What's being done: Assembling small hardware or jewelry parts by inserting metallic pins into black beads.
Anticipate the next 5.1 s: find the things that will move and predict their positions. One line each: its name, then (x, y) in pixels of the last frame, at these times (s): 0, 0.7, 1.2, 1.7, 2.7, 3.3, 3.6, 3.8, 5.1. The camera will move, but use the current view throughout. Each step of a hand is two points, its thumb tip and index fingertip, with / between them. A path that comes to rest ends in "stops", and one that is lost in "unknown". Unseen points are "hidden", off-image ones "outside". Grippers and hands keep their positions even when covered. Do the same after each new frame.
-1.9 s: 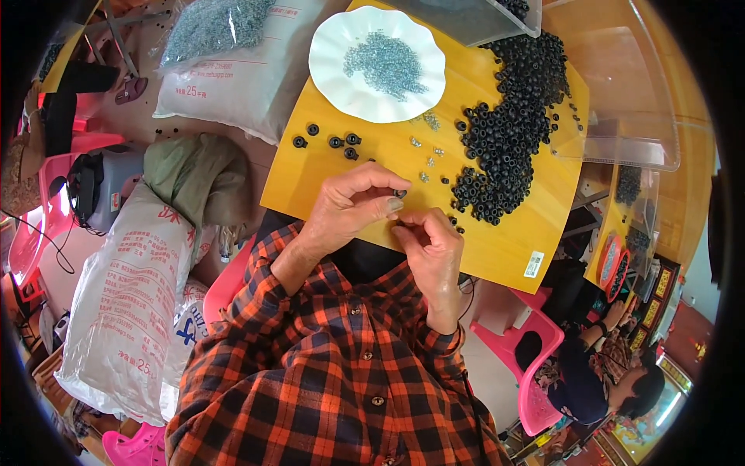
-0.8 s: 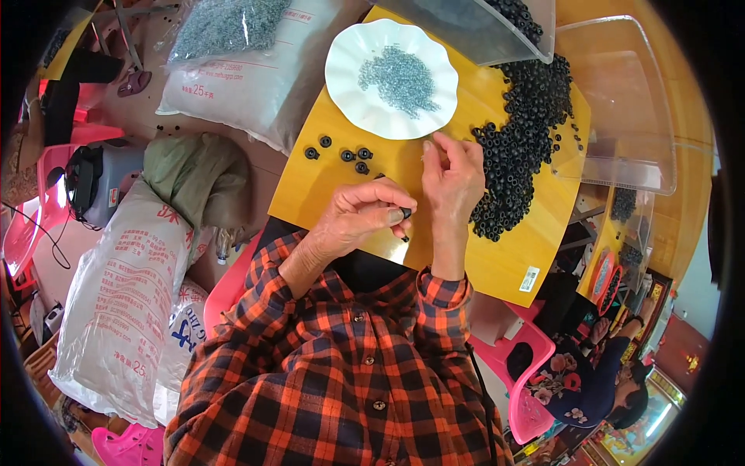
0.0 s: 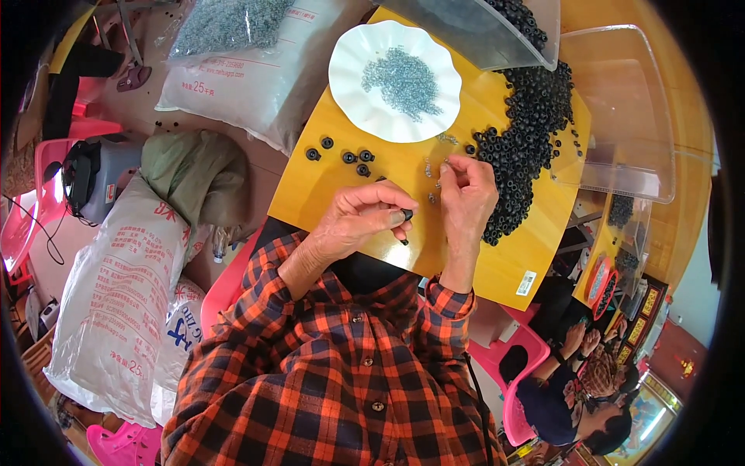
small black plunger pin: (404, 241) (404, 241) (404, 241) (404, 241) (404, 241) (404, 237) (417, 240) (422, 237) (418, 226)
small metal spring: hidden (430, 200) (412, 217) hidden hidden hidden hidden hidden hidden
left hand: (395, 214)/(411, 207) (390, 207)/(404, 193) (395, 213)/(408, 199) (398, 218)/(413, 206) (390, 209)/(405, 199) unknown
right hand: (447, 168)/(452, 160) (432, 209)/(438, 201) (416, 227)/(421, 219) (415, 229)/(421, 222) (419, 243)/(424, 239) (410, 243)/(416, 235) (418, 245)/(423, 237) (422, 243)/(428, 232) (422, 234)/(425, 219)

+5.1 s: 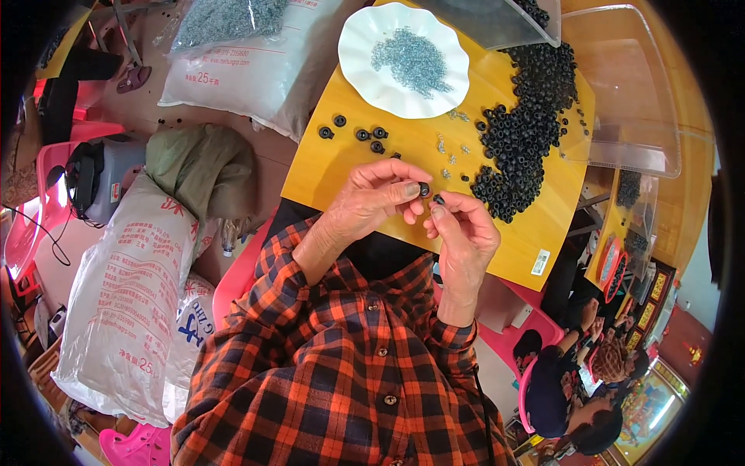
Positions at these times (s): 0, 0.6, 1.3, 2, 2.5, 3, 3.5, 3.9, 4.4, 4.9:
round black bead: (423, 189) (424, 189) (426, 189) (425, 191) (426, 192) (428, 194) (430, 197) (430, 204) (431, 211) (433, 211)
small black plunger pin: (438, 199) (436, 199) (436, 198) (432, 199) (432, 198) (431, 198) (431, 200) (432, 208) (432, 213) hidden
left hand: (410, 188)/(425, 177) (410, 184)/(427, 178) (413, 187)/(427, 180) (413, 191)/(426, 181) (415, 191)/(427, 180) (417, 194)/(429, 184) (420, 197)/(432, 187) (420, 200)/(432, 195) (421, 208)/(432, 204) (424, 209)/(435, 206)
right hand: (439, 210)/(442, 195) (438, 211)/(440, 198) (439, 211)/(440, 197) (435, 210)/(435, 198) (438, 209)/(439, 197) (435, 209)/(439, 197) (437, 209)/(441, 201) (436, 216)/(439, 208) stops

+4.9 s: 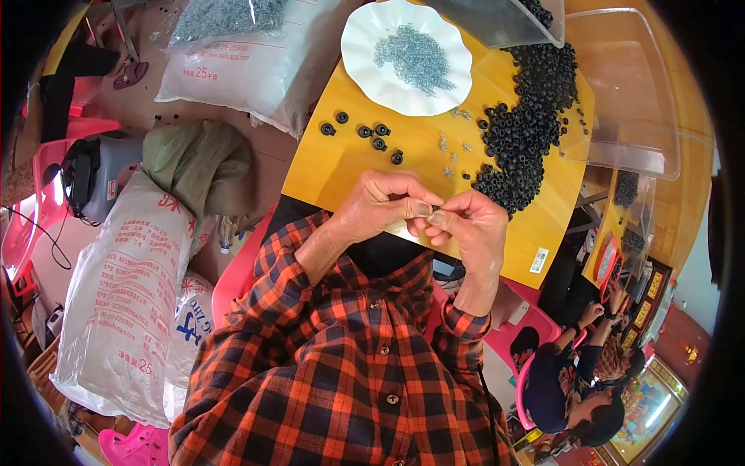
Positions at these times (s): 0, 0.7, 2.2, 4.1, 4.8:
round black bead: (434, 210) (439, 206) (373, 157) stops
round black bead: hidden hidden hidden (473, 187) (422, 166)
left hand: (425, 208)/(437, 205) (432, 212)/(445, 196) (370, 167)/(373, 151) (442, 194)/(453, 180) (410, 165)/(425, 156)
right hand: (435, 213)/(443, 211) (448, 209)/(445, 208) (429, 206)/(431, 203) (485, 187)/(476, 181) (453, 153)/(455, 148)

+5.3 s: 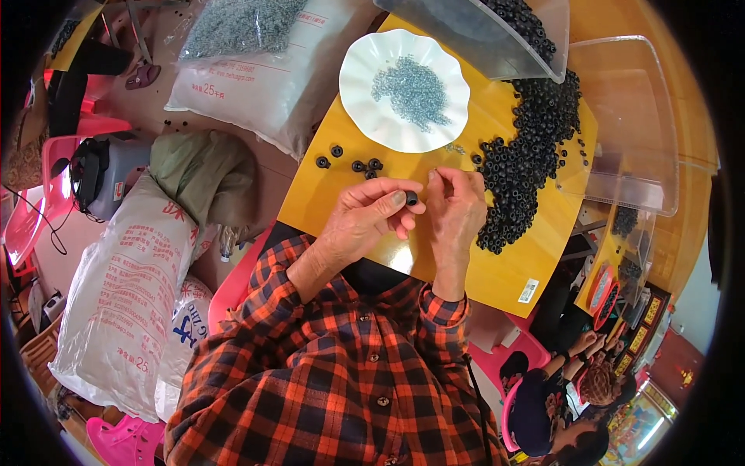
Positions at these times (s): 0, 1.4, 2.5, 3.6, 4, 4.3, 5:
round black bead: (411, 198) (418, 212) (422, 222) (420, 248) (420, 246) (420, 245) (420, 237)
small black plunger pin: (456, 210) (456, 210) (456, 210) (456, 210) (456, 210) (455, 210) (451, 231)
left hand: (395, 194)/(416, 185) (406, 209)/(423, 200) (409, 219)/(425, 212) (413, 241)/(425, 242) (412, 237)/(425, 240) (413, 237)/(425, 238) (411, 232)/(425, 231)
right hand: (436, 176)/(443, 171) (439, 229)/(443, 217) (426, 235)/(432, 229) (434, 256)/(440, 252) (463, 221)/(467, 213) (461, 217)/(464, 209) (456, 237)/(457, 225)

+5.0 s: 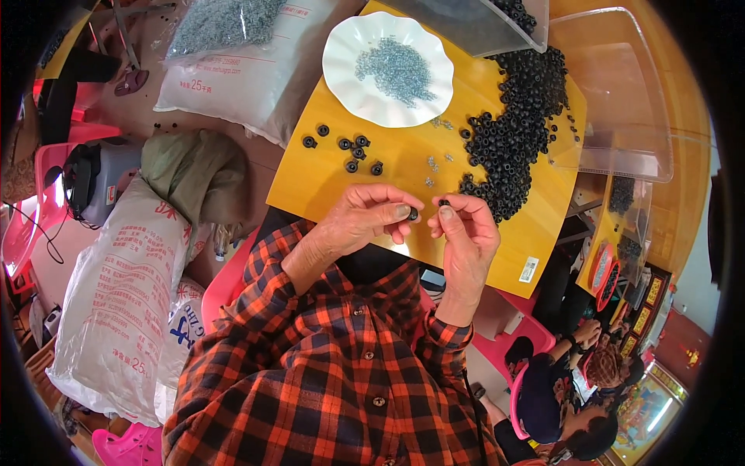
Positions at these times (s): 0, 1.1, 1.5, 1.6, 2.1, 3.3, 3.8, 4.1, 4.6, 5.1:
small black plunger pin: (443, 204) (424, 209) (423, 208) (422, 209) (418, 212) (417, 213) (417, 217) hidden hidden hidden
right hand: (449, 210)/(450, 198) (429, 218)/(433, 203) (428, 218)/(432, 207) (427, 219)/(432, 210) (424, 222)/(427, 212) (424, 222)/(425, 214) (421, 222)/(427, 215) (420, 221)/(426, 215) (421, 224)/(427, 220) (417, 218)/(423, 217)

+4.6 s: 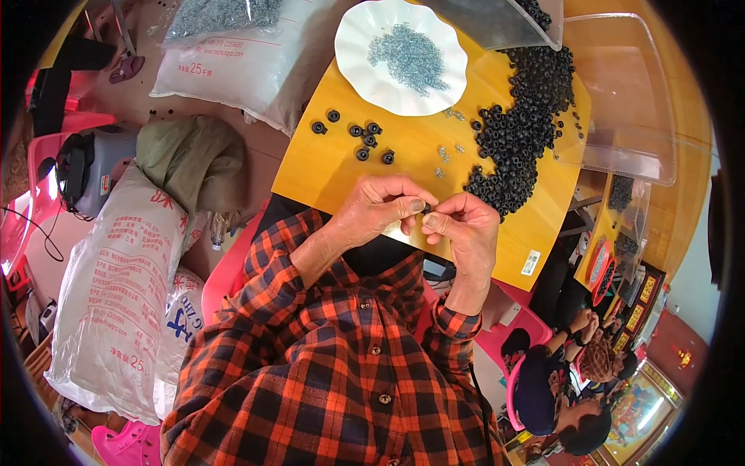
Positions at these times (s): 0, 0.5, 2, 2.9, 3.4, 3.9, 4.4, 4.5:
round black bead: (426, 209) (424, 203) (421, 188) (422, 190) (424, 200) (424, 204) (424, 193) (427, 193)
left hand: (420, 201)/(430, 205) (419, 197)/(430, 198) (411, 188)/(424, 177) (412, 190)/(425, 181) (416, 196)/(429, 194) (418, 199)/(428, 201) (414, 189)/(432, 185) (414, 191)/(434, 186)
right hand: (430, 215)/(436, 211) (426, 208)/(433, 208) (431, 203)/(432, 195) (429, 203)/(432, 196) (426, 208)/(435, 206) (426, 210)/(437, 211) (430, 200)/(434, 202) (435, 201)/(436, 201)

